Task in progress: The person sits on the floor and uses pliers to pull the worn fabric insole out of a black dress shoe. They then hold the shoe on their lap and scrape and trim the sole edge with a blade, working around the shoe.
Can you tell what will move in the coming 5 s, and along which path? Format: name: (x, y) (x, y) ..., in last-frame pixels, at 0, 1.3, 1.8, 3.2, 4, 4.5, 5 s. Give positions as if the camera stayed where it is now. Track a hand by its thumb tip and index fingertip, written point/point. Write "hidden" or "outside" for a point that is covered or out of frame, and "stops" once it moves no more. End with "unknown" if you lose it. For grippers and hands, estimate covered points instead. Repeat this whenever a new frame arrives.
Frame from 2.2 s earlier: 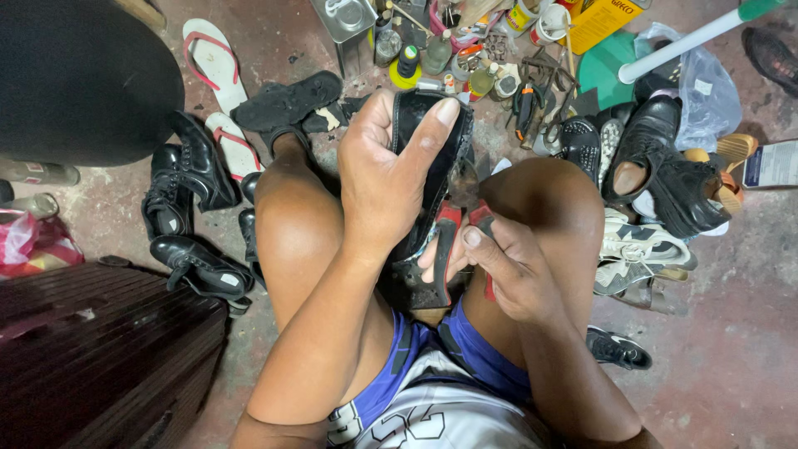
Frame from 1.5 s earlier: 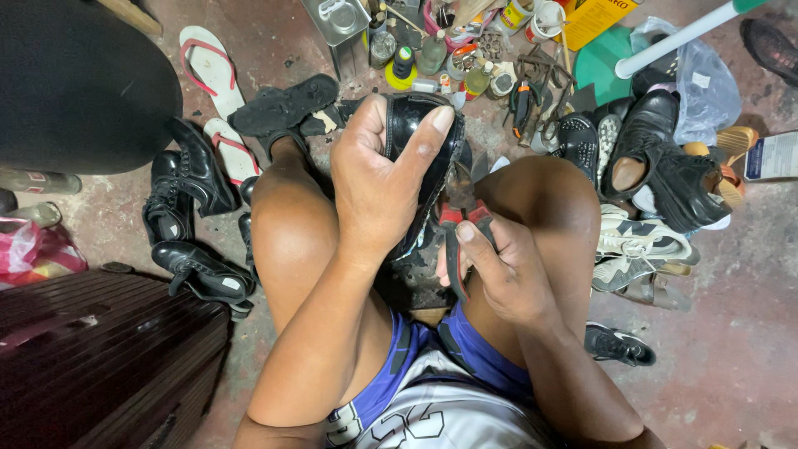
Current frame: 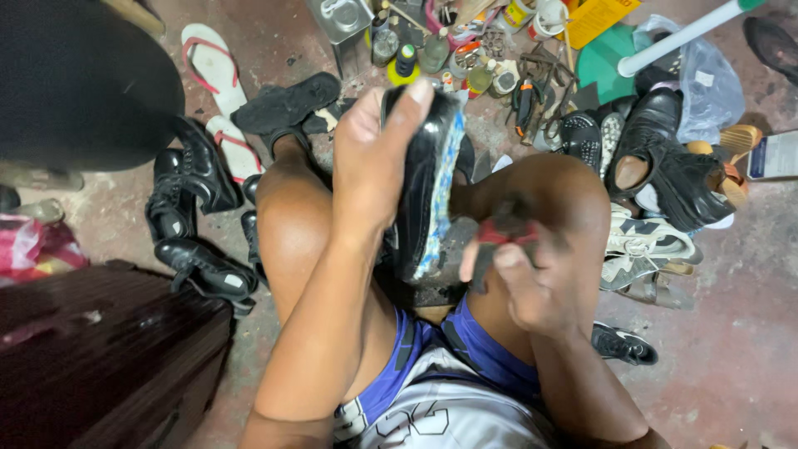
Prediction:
black dress shoe with blue speckled underside: (426, 181) (396, 164) (409, 178) (393, 182) (325, 195) (347, 203) (354, 221)
red and black cutting pliers: (504, 234) (430, 255) (450, 257) (578, 210) (644, 234) (676, 246) (457, 337)
left hand: (422, 86)/(430, 99) (340, 69)/(368, 96) (350, 75)/(383, 73) (302, 61)/(335, 74) (99, 145)/(203, 160) (138, 155)/(214, 141) (167, 159)/(249, 180)
right hand: (507, 250)/(477, 244) (437, 266)/(421, 268) (441, 271)/(446, 275) (594, 231)/(548, 225) (529, 254)/(528, 275) (650, 251)/(632, 258) (466, 365)/(446, 347)

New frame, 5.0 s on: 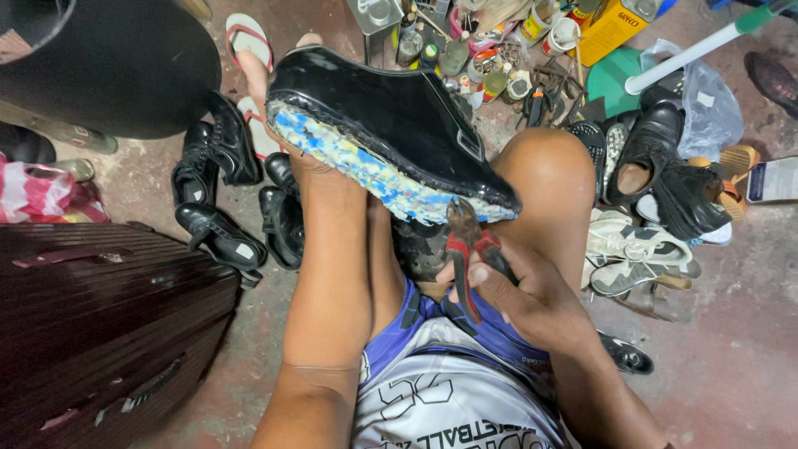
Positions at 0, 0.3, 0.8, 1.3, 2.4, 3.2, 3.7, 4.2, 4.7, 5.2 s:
black dress shoe with blue speckled underside: (387, 137) (384, 138) (398, 142) (392, 141) (397, 139) (395, 143) (401, 134) (444, 105) (456, 99) (440, 105)
red and black cutting pliers: (469, 249) (476, 251) (480, 250) (470, 248) (463, 241) (559, 172) (599, 179) (647, 187) (481, 194) (495, 204)
left hand: (239, 59)/(306, 79) (267, 48)/(323, 77) (309, 54)/(353, 71) (323, 48)/(357, 55) (345, 34)/(373, 33) (337, 24)/(375, 44) (379, 71)/(377, 103) (444, 96)/(412, 118) (442, 102)/(413, 116) (406, 113)/(395, 125)
right hand: (476, 269)/(457, 264) (481, 262)/(468, 260) (486, 257)/(472, 272) (480, 251)/(469, 270) (465, 250)/(456, 265) (558, 179)/(539, 185) (526, 204)/(522, 204) (675, 211)/(648, 239) (506, 202)/(464, 219) (519, 212)/(482, 240)

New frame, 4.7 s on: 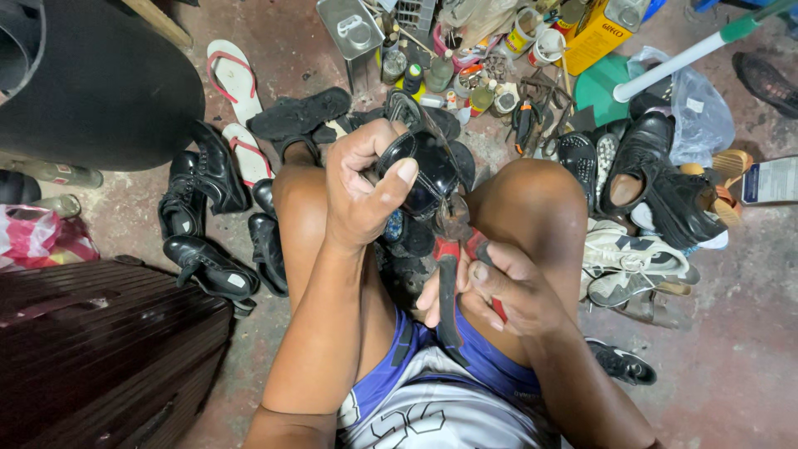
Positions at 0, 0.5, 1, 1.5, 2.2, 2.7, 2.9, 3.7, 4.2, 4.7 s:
black dress shoe with blue speckled underside: (424, 162) (406, 174) (415, 191) (402, 200) (365, 187) (355, 202) (345, 208) (346, 190) (296, 215) (348, 196)
red and black cutting pliers: (458, 253) (473, 261) (436, 286) (435, 280) (405, 290) (366, 281) (377, 278) (404, 297) (592, 271) (542, 207)
left hand: (409, 169)/(382, 179) (369, 187)/(362, 191) (346, 199)/(347, 196) (354, 207)/(345, 203) (271, 167)/(280, 170) (265, 183)/(280, 185) (260, 191)/(277, 191) (202, 171)/(230, 187) (87, 189)/(155, 181) (147, 159)/(219, 147)
right hand: (482, 265)/(442, 276) (496, 274)/(462, 296) (460, 300)/(452, 320) (434, 297)/(435, 314) (417, 310)/(397, 314) (384, 293)/(379, 312) (385, 285)/(383, 305) (417, 323)/(396, 306) (592, 292)/(563, 289) (493, 246)/(533, 254)

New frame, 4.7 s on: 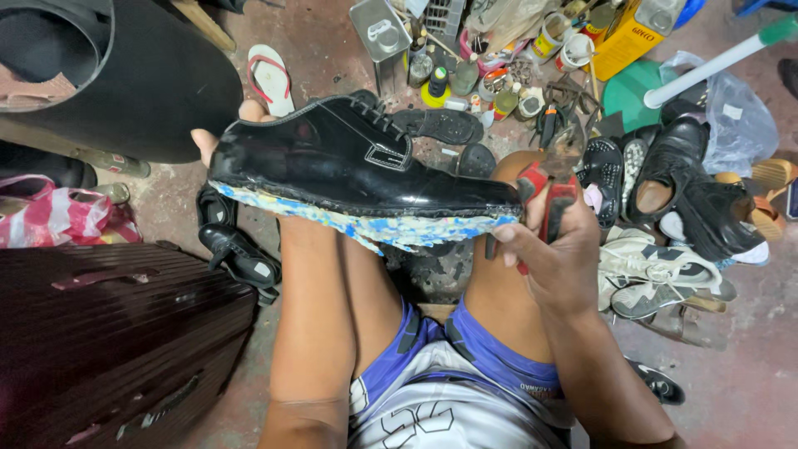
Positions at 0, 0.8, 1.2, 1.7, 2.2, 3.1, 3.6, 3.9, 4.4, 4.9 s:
black dress shoe with blue speckled underside: (362, 172) (459, 158) (519, 143) (560, 144) (523, 139) (427, 211) (470, 193) (487, 194) (477, 203) (476, 191)
red and black cutting pliers: (546, 190) (676, 159) (744, 152) outside (787, 158) (526, 227) (553, 267) (535, 277) (512, 266) (633, 290)
left hand: (190, 134)/(250, 121) (362, 166)/(341, 155) (425, 149)/(396, 133) (479, 136)/(459, 125) (429, 143)/(430, 131) (441, 148)/(382, 129) (503, 221)/(487, 138) (521, 212)/(520, 144) (520, 205)/(508, 157) (508, 204)/(499, 142)
right hand: (498, 226)/(537, 235) (605, 160)/(630, 175) (661, 148)/(687, 178) (719, 198)/(762, 189) (696, 173)/(737, 151) (526, 244)/(493, 245) (575, 285)/(539, 307) (555, 291)/(541, 331) (546, 271)/(521, 301) (612, 297)/(588, 317)

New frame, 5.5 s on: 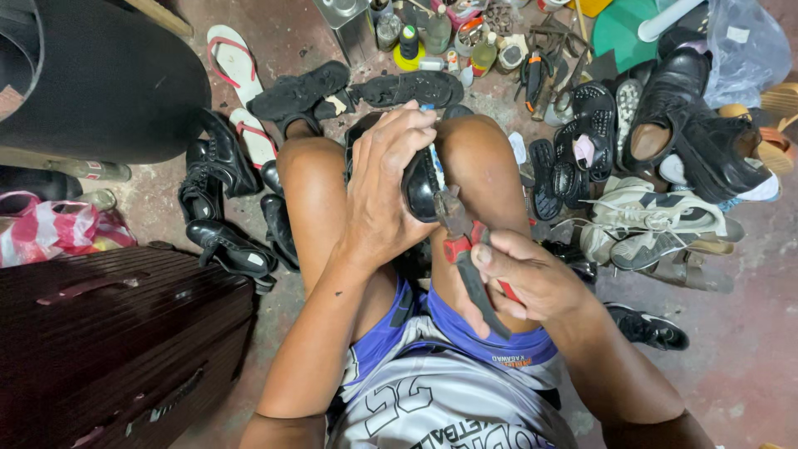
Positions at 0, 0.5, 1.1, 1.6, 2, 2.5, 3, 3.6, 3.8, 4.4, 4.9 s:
black dress shoe with blue speckled underside: (421, 178) (418, 137) (416, 171) (404, 169) (378, 154) (385, 130) stops
red and black cutting pliers: (464, 246) (643, 298) (441, 231) (454, 252) (540, 261) (638, 207) (549, 240) (533, 247) (536, 241) (514, 211) (514, 211)
black dress shoe with gray rubber sole: (572, 261) (572, 261) (572, 261) (572, 261) (572, 261) (572, 261) (572, 261) (572, 261) (572, 261) (600, 216) (610, 249)
left hand: (462, 185)/(429, 133) (446, 162)/(419, 79) (443, 178)/(411, 111) (403, 177)/(386, 134) (382, 157)/(323, 98) (356, 78)/(303, 50) (292, 136)/(295, 134) (394, 152)/(393, 152) (409, 145)/(405, 146) (488, 145)/(478, 149) (432, 128)/(423, 132)
right hand: (479, 246)/(475, 286) (637, 283)/(582, 275) (459, 228)/(446, 255) (461, 245)/(440, 284) (525, 256)/(502, 267) (659, 195)/(636, 184) (567, 215)/(557, 233) (549, 236)/(555, 238) (549, 220)/(553, 223) (566, 231)/(594, 227) (592, 261)/(601, 276)

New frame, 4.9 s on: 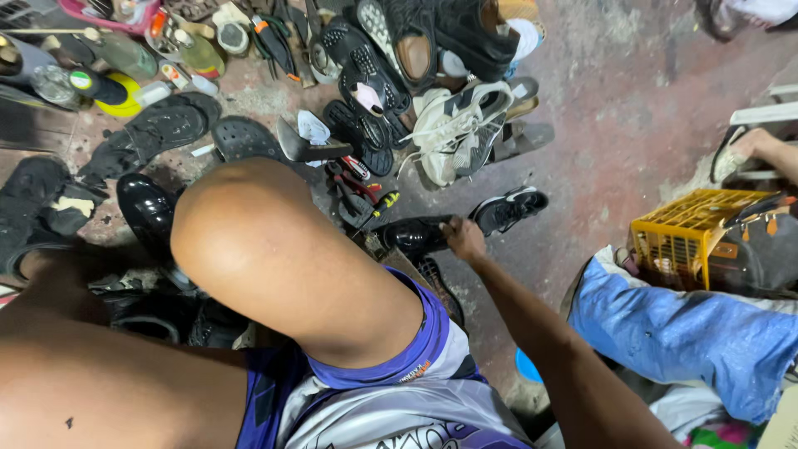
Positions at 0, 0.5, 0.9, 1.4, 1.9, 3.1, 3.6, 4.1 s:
black dress shoe with gray rubber sole: (414, 236) (413, 212) (328, 192) (155, 422) (140, 361) (110, 261) (90, 262) outside
left hand: (72, 323)/(83, 314) outside/(21, 381) outside outside outside outside outside outside
right hand: (429, 214)/(445, 219) (428, 197)/(444, 214) (415, 271)/(434, 275) outside outside/(29, 409) (91, 348)/(49, 286) unknown

